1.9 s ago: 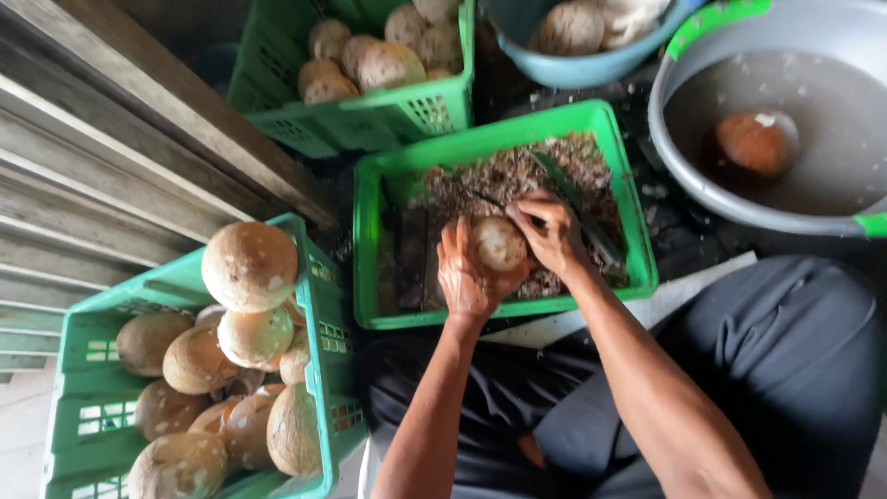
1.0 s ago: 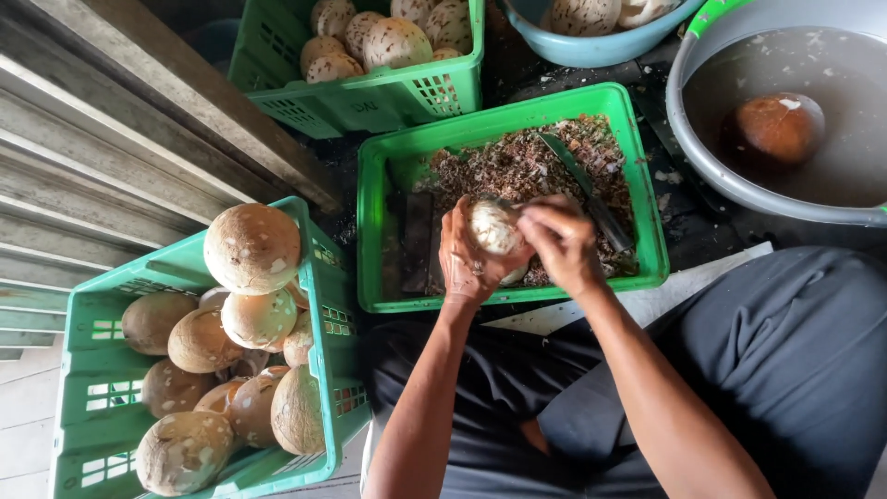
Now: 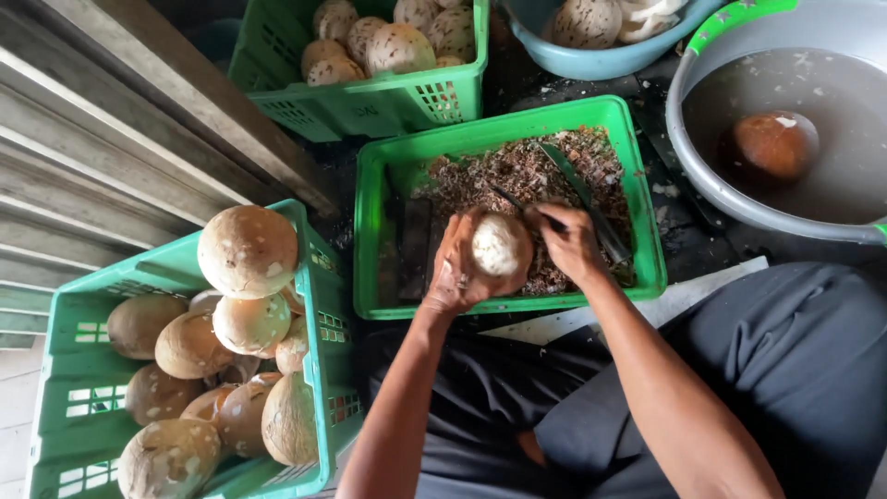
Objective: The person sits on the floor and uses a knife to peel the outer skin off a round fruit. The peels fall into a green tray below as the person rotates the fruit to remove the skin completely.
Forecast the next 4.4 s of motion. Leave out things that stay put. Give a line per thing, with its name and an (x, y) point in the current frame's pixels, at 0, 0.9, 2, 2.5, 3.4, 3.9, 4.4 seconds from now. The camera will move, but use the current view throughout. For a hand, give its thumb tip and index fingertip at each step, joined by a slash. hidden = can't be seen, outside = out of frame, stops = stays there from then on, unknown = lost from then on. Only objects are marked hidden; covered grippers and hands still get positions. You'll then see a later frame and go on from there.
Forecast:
partly peeled round coconut: (499, 245) (491, 236) (488, 232) (502, 235) (496, 231) (500, 237) (487, 238)
small dark peeling knife: (524, 208) (485, 212) (475, 225) (479, 219) (485, 210) (506, 206) (464, 221)
left hand: (519, 281)/(487, 209) (519, 256)/(471, 216) (534, 260)/(493, 210) (526, 271)/(482, 208) (528, 263)/(479, 205) (528, 277)/(482, 200) (523, 261)/(472, 201)
right hand: (528, 217)/(522, 215) (489, 222)/(486, 224) (489, 231)/(487, 227) (487, 210)/(487, 209) (486, 221)/(489, 215) (506, 218)/(507, 214) (482, 232)/(485, 225)

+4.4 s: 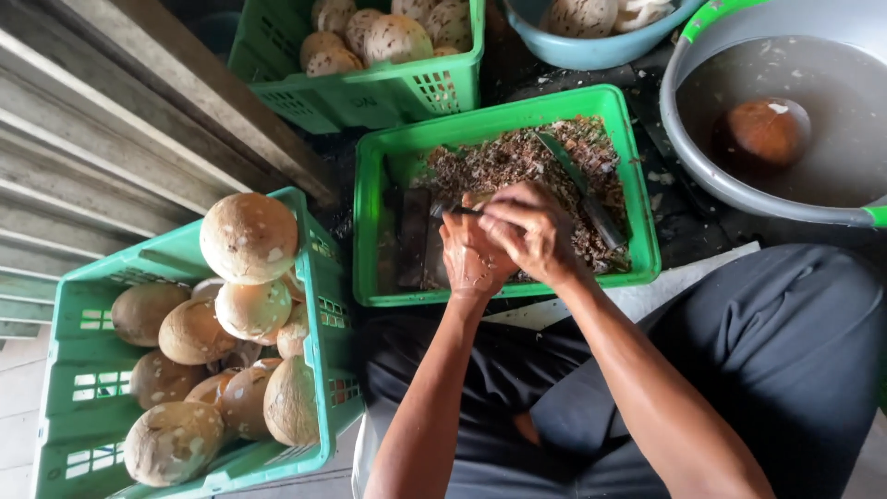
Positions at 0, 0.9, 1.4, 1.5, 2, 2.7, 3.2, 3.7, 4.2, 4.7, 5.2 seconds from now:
small dark peeling knife: (466, 211) (514, 191) (538, 181) (542, 179) (521, 198) (496, 180) (505, 189) (459, 212) (518, 172) (484, 184) (488, 188)
left hand: (523, 251)/(474, 192) (522, 259)/(471, 193) (514, 276)/(477, 190) (519, 274)/(469, 186) (526, 260)/(475, 193) (521, 260)/(476, 201) (521, 261)/(473, 197) (516, 261)/(477, 209) (528, 264)/(464, 197) stops
right hand: (483, 221)/(486, 215) (499, 219)/(508, 206) (541, 193)/(538, 194) (545, 194)/(545, 196) (521, 206)/(519, 204) (503, 190)/(504, 185) (510, 191)/(514, 208) (476, 213)/(475, 198) (515, 180)/(512, 183) (498, 193)/(497, 192) (493, 201)/(495, 199)

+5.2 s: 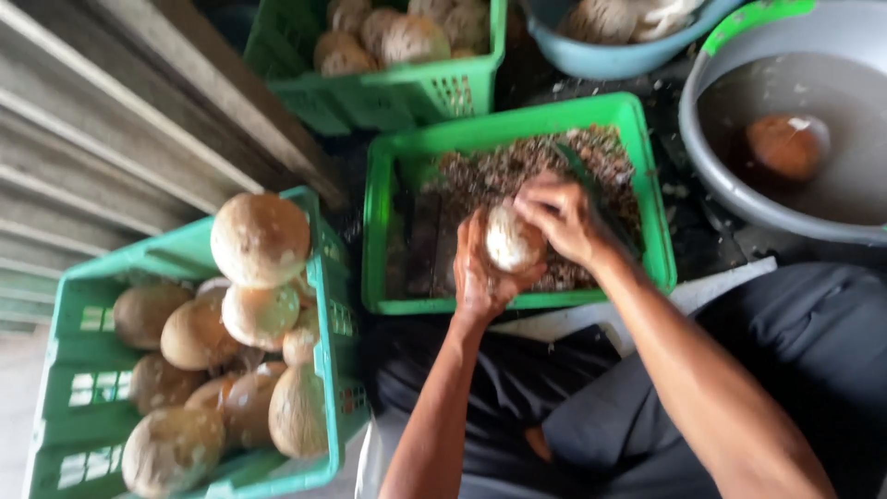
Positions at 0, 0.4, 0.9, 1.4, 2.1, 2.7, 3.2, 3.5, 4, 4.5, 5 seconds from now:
small dark peeling knife: (507, 190) (510, 193) (512, 183) (507, 187) (500, 192) (486, 207) (520, 199) (526, 189) (545, 183) (564, 177) (544, 188)
left hand: (542, 277)/(485, 209) (548, 274)/(491, 206) (539, 266)/(488, 203) (546, 262)/(486, 202) (545, 260)/(489, 199) (540, 260)/(488, 214) (546, 249)/(488, 199) (544, 258)/(487, 204) (538, 267)/(488, 205) (545, 262)/(496, 195) (539, 265)/(490, 192)
right hand: (513, 203)/(514, 202) (520, 203)/(518, 199) (516, 192)/(517, 188) (503, 209)/(500, 206) (501, 199)/(502, 195) (509, 218)/(504, 214) (525, 211)/(527, 204) (527, 199)/(525, 198) (504, 189)/(504, 189) (565, 188)/(558, 188) (549, 198)/(544, 201)

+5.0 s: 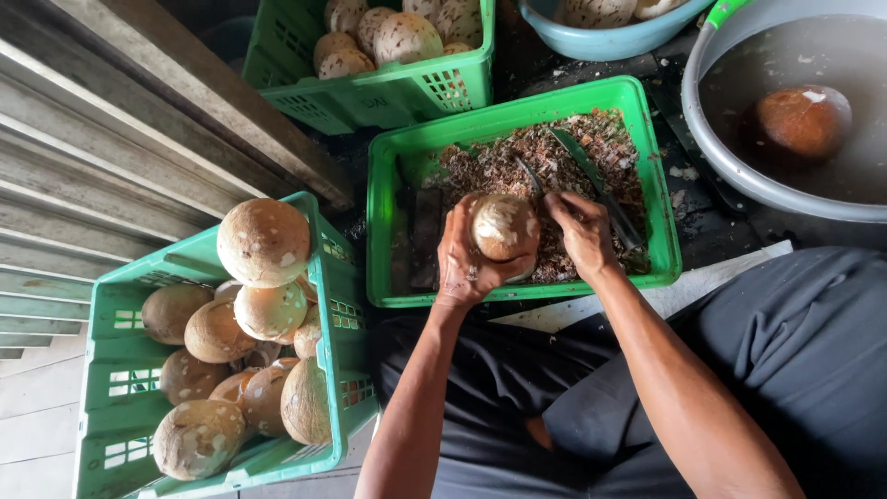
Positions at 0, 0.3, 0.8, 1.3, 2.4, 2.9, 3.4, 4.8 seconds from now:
small dark peeling knife: (535, 183) (531, 179) (472, 213) hidden (496, 186) (503, 180) (526, 180) (503, 190)
right hand: (541, 193)/(536, 196) (542, 192)/(537, 193) (490, 217)/(487, 217) (483, 211)/(486, 210) (496, 195)/(500, 192) (509, 182)/(512, 177) (535, 189)/(534, 200) (508, 196)/(508, 194)

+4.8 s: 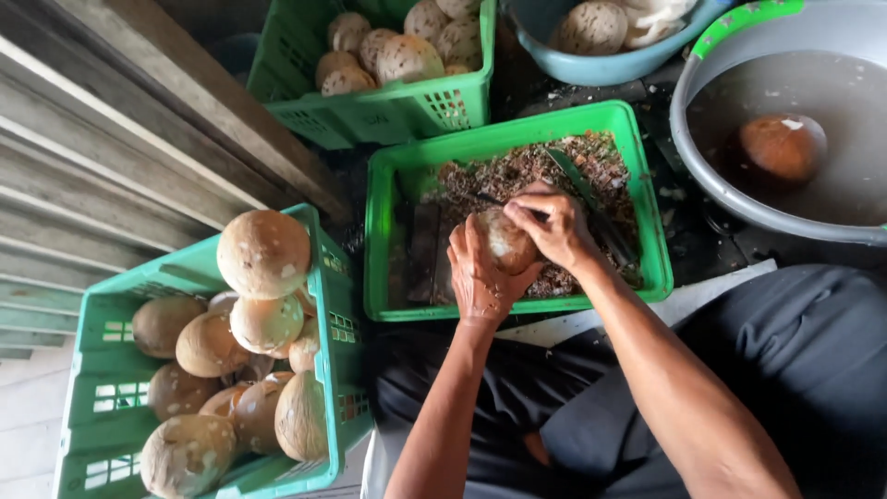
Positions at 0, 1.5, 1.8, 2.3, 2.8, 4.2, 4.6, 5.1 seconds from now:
small dark peeling knife: (502, 204) hidden (477, 218) (519, 201) (523, 196) (554, 186) (518, 218) (502, 203)
left hand: (539, 272)/(473, 215) (537, 272)/(489, 228) (532, 260)/(486, 217) (532, 258)/(480, 213) (536, 262)/(488, 215) (514, 283)/(501, 210) (529, 266)/(484, 212) (536, 267)/(489, 218)
right hand: (507, 210)/(506, 208) (499, 221)/(496, 220) (495, 224)/(492, 219) (513, 216)/(515, 212) (522, 206)/(526, 201) (553, 201)/(551, 199) (526, 229)/(524, 222) (507, 211)/(508, 209)

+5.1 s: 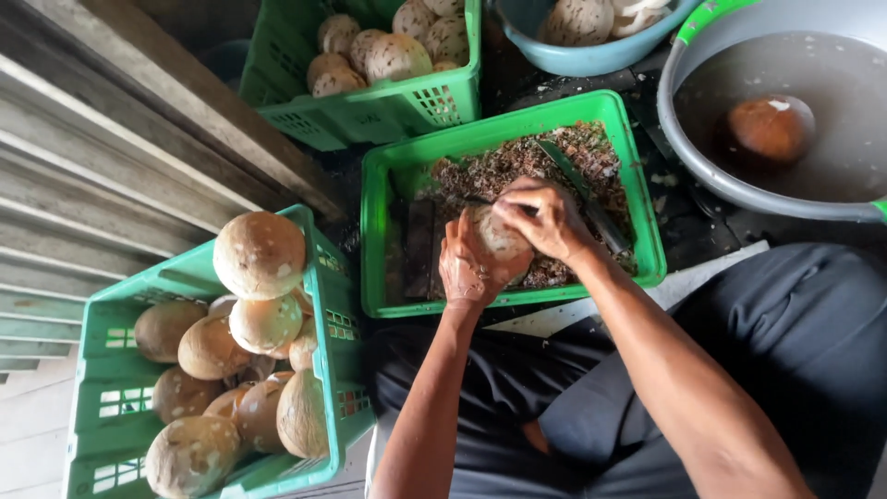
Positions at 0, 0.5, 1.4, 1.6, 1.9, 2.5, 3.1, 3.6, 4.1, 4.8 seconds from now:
small dark peeling knife: (491, 202) (494, 208) (484, 197) (503, 189) (532, 176) (489, 207) (516, 202) (524, 193) (501, 202) (506, 193)
left hand: (528, 263)/(480, 218) (518, 267)/(477, 218) (530, 258)/(478, 217) (526, 260)/(474, 211) (535, 269)/(466, 187) (522, 254)/(477, 213) (521, 251)/(471, 209) (541, 264)/(461, 198) (519, 270)/(476, 213) (520, 256)/(475, 205)
right hand: (496, 209)/(497, 208) (501, 218)/(502, 213) (487, 206)/(493, 205) (487, 216)/(490, 214) (535, 191)/(534, 190) (491, 212)/(490, 213) (509, 211)/(510, 208) (529, 205)/(523, 206) (507, 210)/(506, 205) (511, 202)/(512, 198)

